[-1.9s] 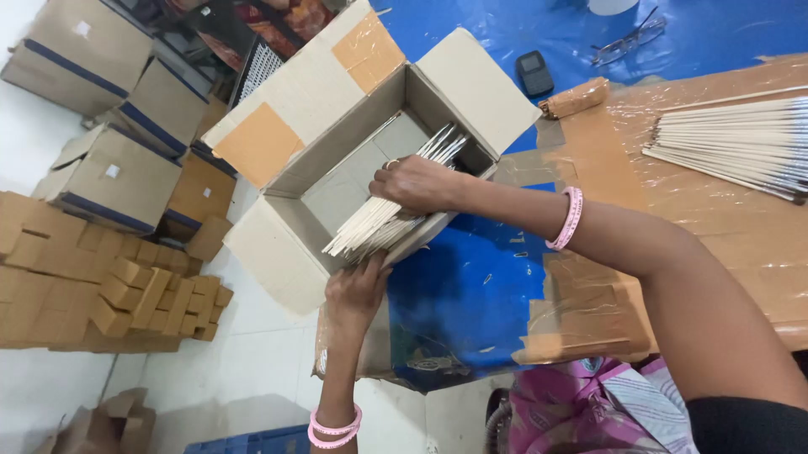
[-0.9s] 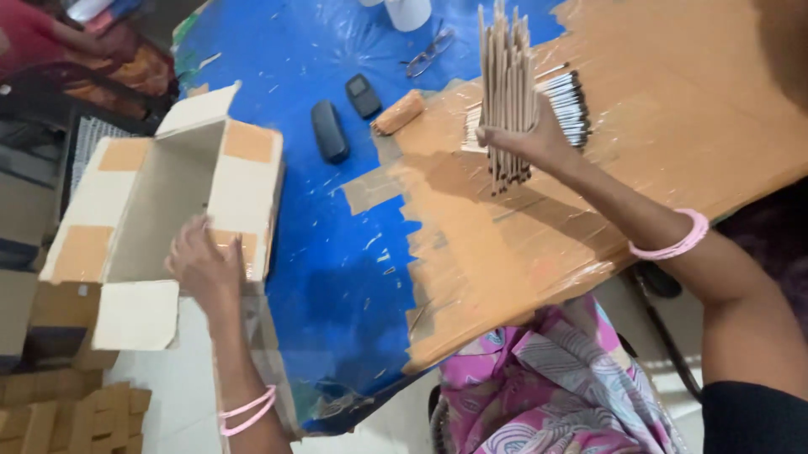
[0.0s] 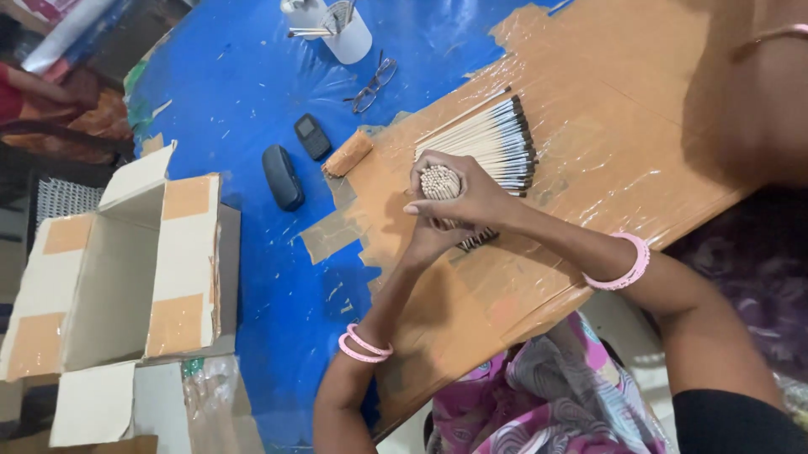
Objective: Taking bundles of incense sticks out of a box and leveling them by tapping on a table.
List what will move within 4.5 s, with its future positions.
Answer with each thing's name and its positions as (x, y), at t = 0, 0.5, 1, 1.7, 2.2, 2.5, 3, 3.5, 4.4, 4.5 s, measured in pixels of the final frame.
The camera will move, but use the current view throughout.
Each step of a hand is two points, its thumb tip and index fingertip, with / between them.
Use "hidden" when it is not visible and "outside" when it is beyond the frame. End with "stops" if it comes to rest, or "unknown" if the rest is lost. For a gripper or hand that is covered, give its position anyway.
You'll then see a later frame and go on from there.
bundle of dark-tipped sticks: (454, 206) (446, 201) (440, 202) (445, 205) (448, 201) (451, 205) (437, 234) (337, 190) (385, 202) (357, 196)
few thin sticks: hidden hidden hidden (380, 210) (101, 293) hidden hidden hidden hidden hidden
left hand: (474, 232)/(460, 189) (476, 220)/(466, 190) (404, 204)/(398, 183) (377, 212)/(369, 199) (103, 321)/(95, 324) (182, 242)/(169, 235) (364, 151)/(349, 134) (358, 143)/(345, 132) (350, 156)/(333, 139) (349, 155)/(334, 140)
right hand: (413, 211)/(423, 193) (409, 211)/(422, 196) (409, 206)/(407, 190) (414, 207)/(413, 194) (420, 204)/(425, 192) (425, 207)/(430, 194) (427, 240)/(422, 216) (305, 170)/(301, 152) (361, 192)/(365, 177) (322, 178)/(327, 164)

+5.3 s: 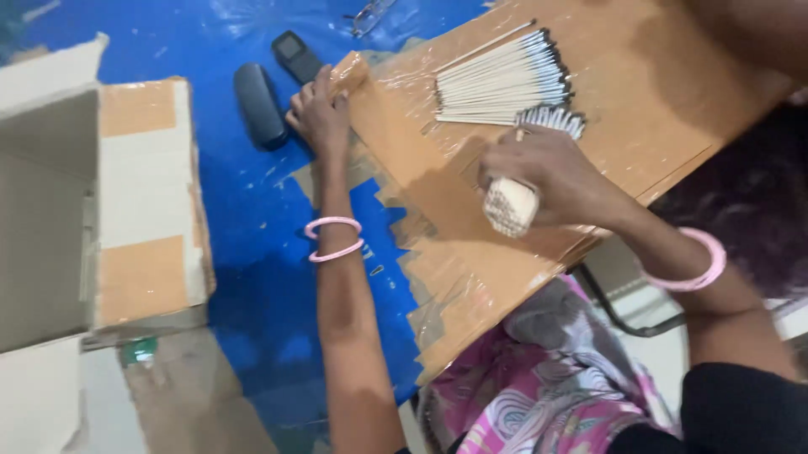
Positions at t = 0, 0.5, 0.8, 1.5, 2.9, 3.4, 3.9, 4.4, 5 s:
bundle of dark-tipped sticks: (530, 168) (581, 207) (528, 257) (481, 221) (529, 227) (376, 129) (523, 236) (545, 227) (349, 83)
brown tape roll: (343, 76) (342, 89) (344, 83) (338, 85) (346, 81) (335, 71) (341, 80) (342, 82) (326, 83)
right hand: (489, 213)/(506, 196) (536, 227)/(556, 213) (513, 266)/(529, 249) (468, 216)/(453, 197) (504, 207)/(515, 193) (361, 124)/(364, 104) (509, 264)/(508, 250) (526, 228)/(550, 215) (311, 85)/(317, 73)

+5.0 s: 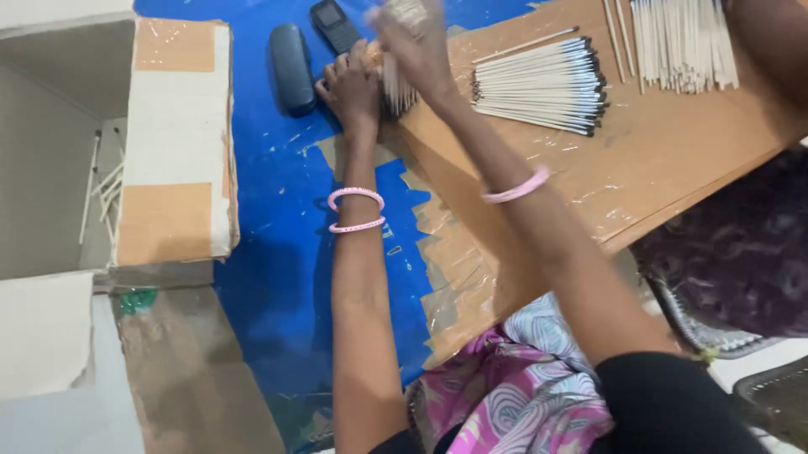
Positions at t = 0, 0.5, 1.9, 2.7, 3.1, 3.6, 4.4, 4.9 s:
bundle of dark-tipped sticks: (404, 57) (643, 268) (423, 109) (341, 204) stops
brown tape roll: (374, 55) (385, 45) (386, 38) (398, 57) (421, 73) (482, 138) (547, 218) (490, 193)
left hand: (375, 68)/(363, 38) (385, 66)/(368, 36) (380, 64)/(367, 34) (384, 47)/(375, 50) (414, 79)/(407, 60) (473, 142)/(465, 121) (558, 240)/(546, 202) (497, 208)/(497, 175)
right hand: (369, 51)/(378, 39) (594, 299)/(609, 288) (387, 101)/(393, 90) (494, 132)/(485, 65) (518, 84)/(515, 56) (511, 133)/(508, 122) (593, 293)/(599, 287) (532, 343)/(517, 318)

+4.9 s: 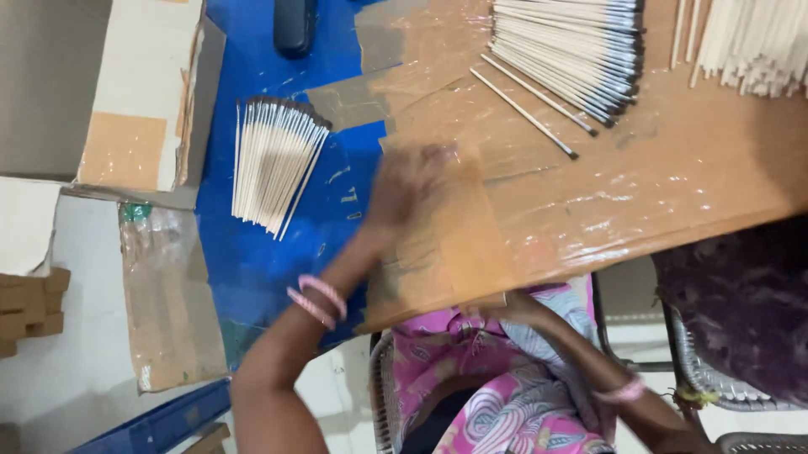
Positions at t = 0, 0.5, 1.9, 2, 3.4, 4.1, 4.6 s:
bundle of dark-tipped sticks: (566, 53) (566, 53) (584, 16) (584, 14) outside (545, 158) (470, 109)
brown tape roll: (436, 161) (437, 26) outside outside outside outside outside
left hand: (442, 179)/(445, 143) (441, 44)/(431, 9) (423, 0)/outside outside outside outside outside
right hand: (485, 317)/(481, 289) (529, 390)/(510, 355) (526, 65)/outside (525, 54)/outside outside (517, 101)/(529, 108) (433, 101)/(432, 84)

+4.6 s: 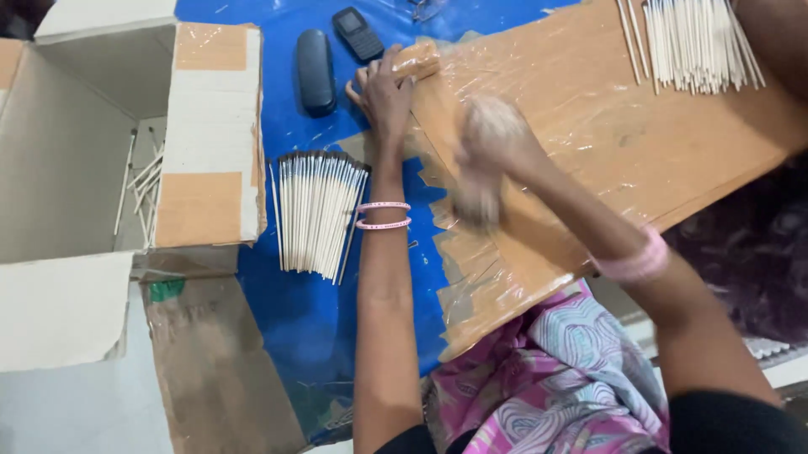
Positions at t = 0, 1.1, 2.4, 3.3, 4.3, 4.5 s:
bundle of dark-tipped sticks: (487, 164) (655, 219) (581, 244) (617, 215) (524, 120) (418, 126)
right hand: (468, 157)/(465, 143) (601, 238)/(611, 222) (563, 239)/(578, 231) (572, 232)/(565, 215) (502, 116)/(495, 104) (413, 128)/(411, 111)

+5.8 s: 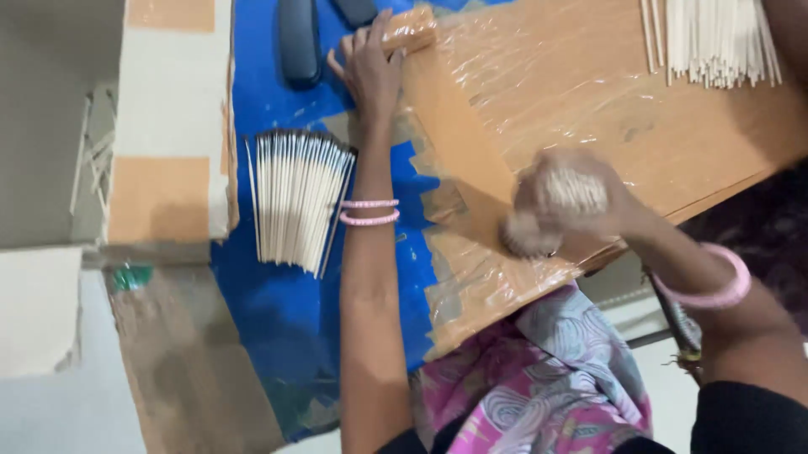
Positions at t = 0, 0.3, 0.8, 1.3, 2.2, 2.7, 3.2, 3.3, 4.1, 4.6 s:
bundle of dark-tipped sticks: (555, 211) (404, 44) (604, 282) (601, 58) (591, 50) (591, 50) (591, 50) (581, 45) (575, 68) (499, 138)
brown tape roll: (407, 32) (405, 27) (402, 20) (404, 20) (394, 26) (393, 21) (394, 22) (394, 19) (399, 23) (394, 27)
single dark-tipped stick: hidden (500, 197) (500, 197) (500, 197) (500, 197) (504, 201) (482, 81) hidden hidden hidden
left hand: (403, 45)/(385, 2) (382, 37)/(373, 2) (401, 45)/(383, 1) (398, 43)/outside (392, 46)/(375, 1) (390, 45)/outside (393, 43)/outside (393, 44)/outside (397, 44)/outside (400, 51)/(383, 14)
right hand: (537, 202)/(548, 188) (372, 29)/(373, 1) (569, 300)/(587, 292) (495, 89)/(507, 51) (447, 142)/(450, 141) (489, 165)/(483, 150) (495, 98)/(487, 72) (497, 110)/(488, 58) (502, 73)/(511, 42) (472, 125)/(480, 111)

